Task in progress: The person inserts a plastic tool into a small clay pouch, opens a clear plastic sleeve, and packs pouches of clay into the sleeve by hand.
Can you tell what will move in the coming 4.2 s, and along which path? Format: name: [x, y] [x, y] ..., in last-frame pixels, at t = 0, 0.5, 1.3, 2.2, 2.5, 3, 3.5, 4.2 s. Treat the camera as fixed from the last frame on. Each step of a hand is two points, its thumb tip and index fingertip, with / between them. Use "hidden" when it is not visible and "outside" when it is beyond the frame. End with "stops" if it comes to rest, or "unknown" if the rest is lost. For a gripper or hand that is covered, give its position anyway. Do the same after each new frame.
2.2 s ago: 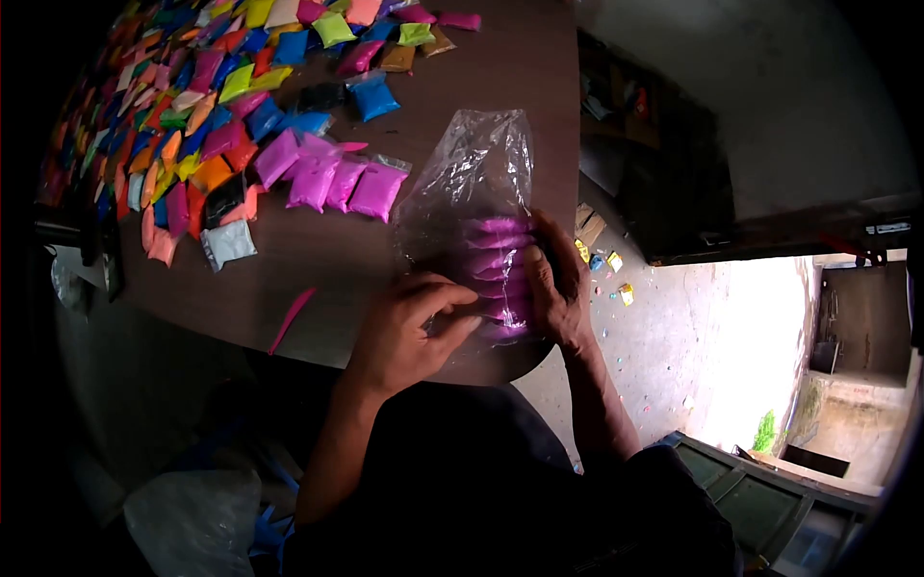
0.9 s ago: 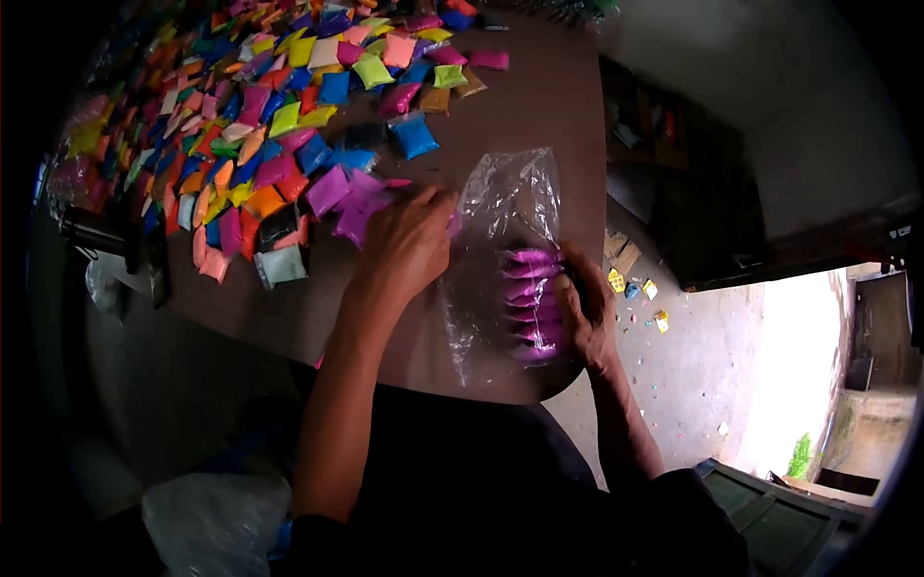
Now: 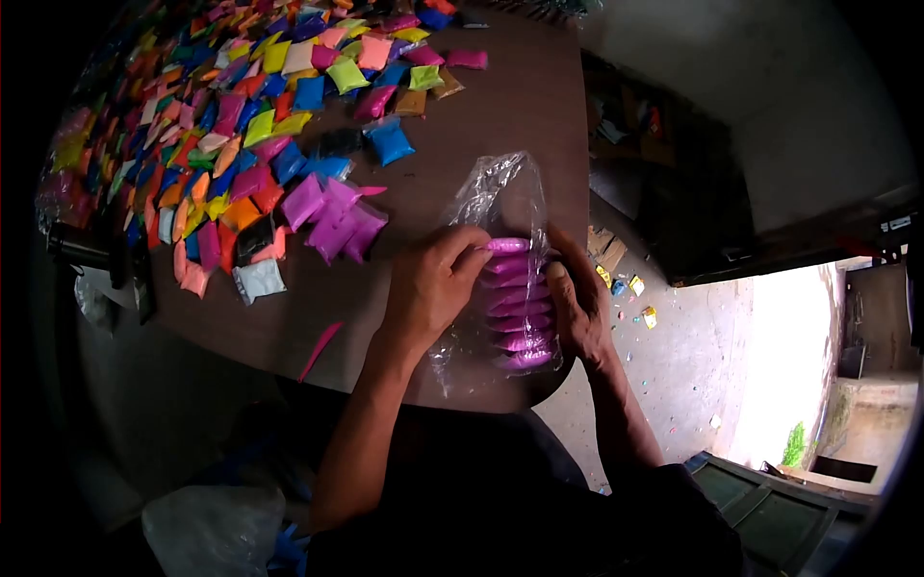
pink clay pouch: [331, 232] [331, 232] [353, 265] [503, 229] [508, 229] [518, 229] [506, 227] [509, 228]
pink clay pouch: [364, 229] [364, 229] [364, 229] [364, 229] [364, 229] [364, 229] [364, 229] [375, 281]
left hand: [486, 251]/[481, 240] [486, 260]/[493, 245] [353, 278]/[342, 273] [470, 234]/[476, 221] [473, 239]/[482, 219] [484, 241]/[499, 218] [422, 233]/[419, 219] [372, 276]/[365, 243]

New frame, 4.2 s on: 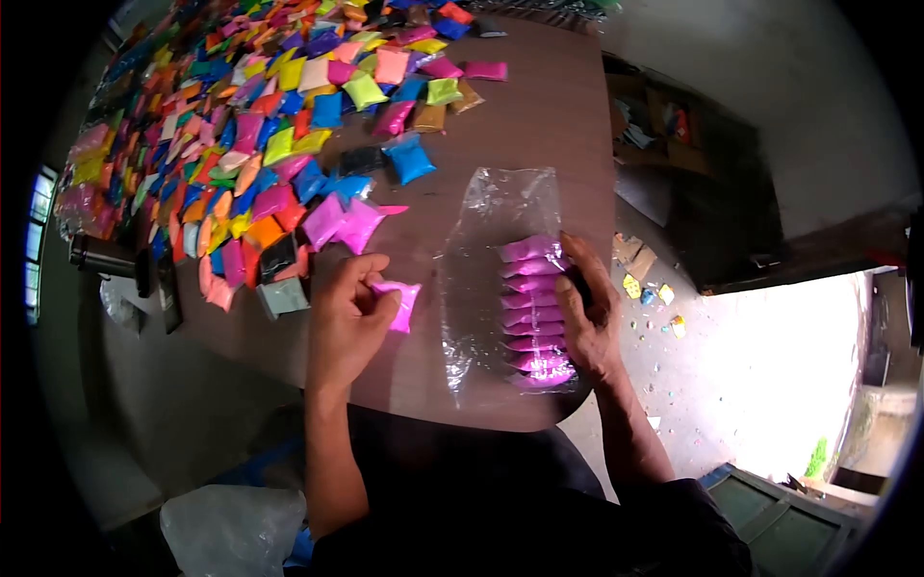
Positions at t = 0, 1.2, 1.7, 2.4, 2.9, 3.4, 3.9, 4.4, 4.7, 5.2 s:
pink clay pouch: [396, 303] [538, 231] stops
pink clay pouch: [323, 221] [323, 221] [323, 221] [371, 228] [513, 211] [530, 218] stops
pink clay pouch: [358, 225] [358, 225] [358, 225] [358, 225] [358, 225] [358, 225] [358, 225] [369, 230] [410, 233] [520, 200]
left hand: [393, 297]/[385, 265] [506, 234]/[517, 220] [480, 241]/[482, 219] [367, 237]/[358, 221] [503, 216]/[498, 208] [503, 222]/[509, 211] [492, 226]/[496, 202] [369, 234]/[360, 205] [406, 233]/[399, 211] [494, 198]/[500, 195]
right hand: [563, 283]/[564, 242] [566, 258]/[568, 220] [567, 260]/[565, 227] [566, 258]/[565, 228] [564, 259]/[565, 225] stops

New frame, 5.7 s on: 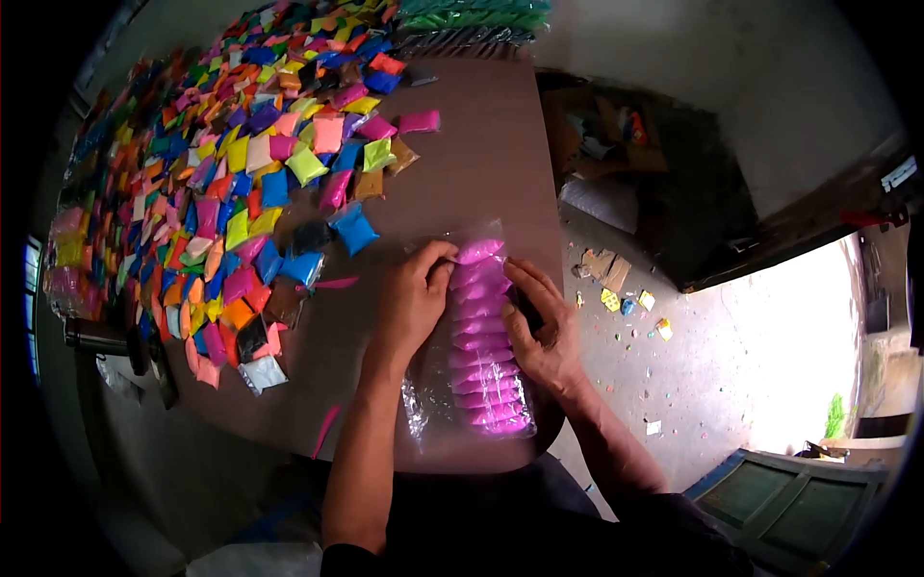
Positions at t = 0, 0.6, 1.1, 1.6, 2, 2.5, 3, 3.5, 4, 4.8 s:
clear plastic sleeve of pink clay pouches: [475, 335] [470, 340] [467, 345] [461, 342] [465, 341] [459, 339] [464, 339] [464, 330] [472, 345] [461, 361]
pink clay pouch: [479, 252] [482, 258] [477, 259] [471, 256] [471, 255] [468, 256] [477, 257] [473, 247] [478, 261] [531, 333]
left hand: [448, 263]/[453, 249] [379, 328]/[378, 310] [323, 433]/[313, 425] [336, 405]/[320, 392] [331, 408]/[319, 391] [328, 408]/[316, 392] [325, 409]/[314, 395] [325, 401]/[314, 386] [313, 403]/[300, 383] [436, 417]/[404, 377]
right hand: [512, 309]/[509, 268] [515, 307]/[516, 269] [522, 295]/[513, 272] [523, 289]/[518, 273] [527, 288]/[517, 274] [528, 287]/[519, 272] [533, 283]/[521, 270] [529, 291]/[520, 278] [548, 343]/[546, 322] [449, 480]/[439, 456]

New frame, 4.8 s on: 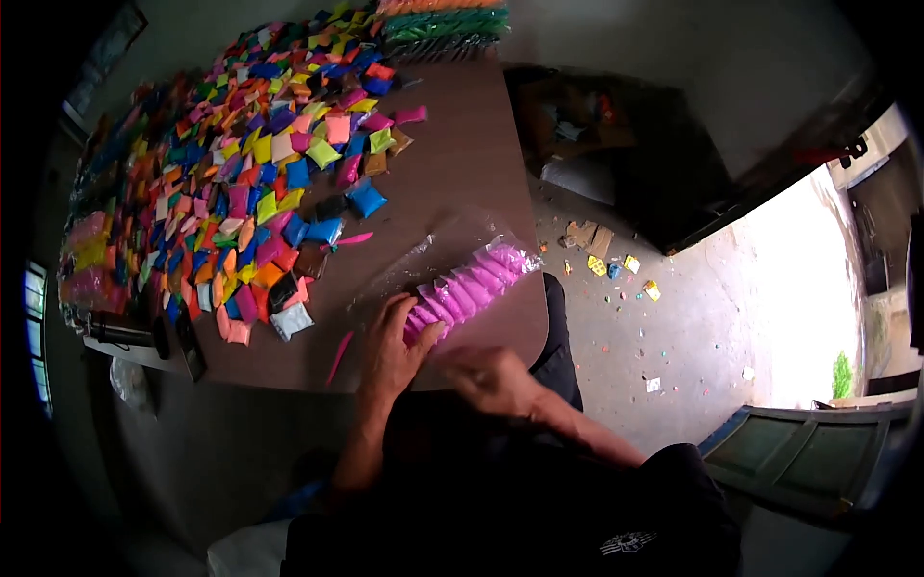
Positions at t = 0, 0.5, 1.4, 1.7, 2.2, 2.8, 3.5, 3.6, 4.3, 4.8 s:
clear plastic sleeve of pink clay pouches: [456, 286] [450, 298] [454, 307] [454, 312] [449, 317] [444, 320] [451, 311] [449, 311] [455, 312] [463, 310]
left hand: [439, 325]/[412, 295] [446, 312]/[416, 281] [454, 300]/[446, 290] [448, 302]/[440, 289] [432, 314]/[425, 301] [415, 322]/[409, 319] [399, 308]/[394, 299] [385, 291]/[377, 282] [403, 331]/[410, 322] [422, 357]/[424, 342]
right hand: [452, 380]/[442, 358] [488, 276]/[476, 252] [475, 276]/[467, 258] [462, 298]/[450, 285] [456, 301]/[445, 287] [456, 310]/[448, 291] [450, 348]/[432, 314] [449, 347]/[433, 314] [449, 352]/[433, 316] [452, 351]/[447, 318]

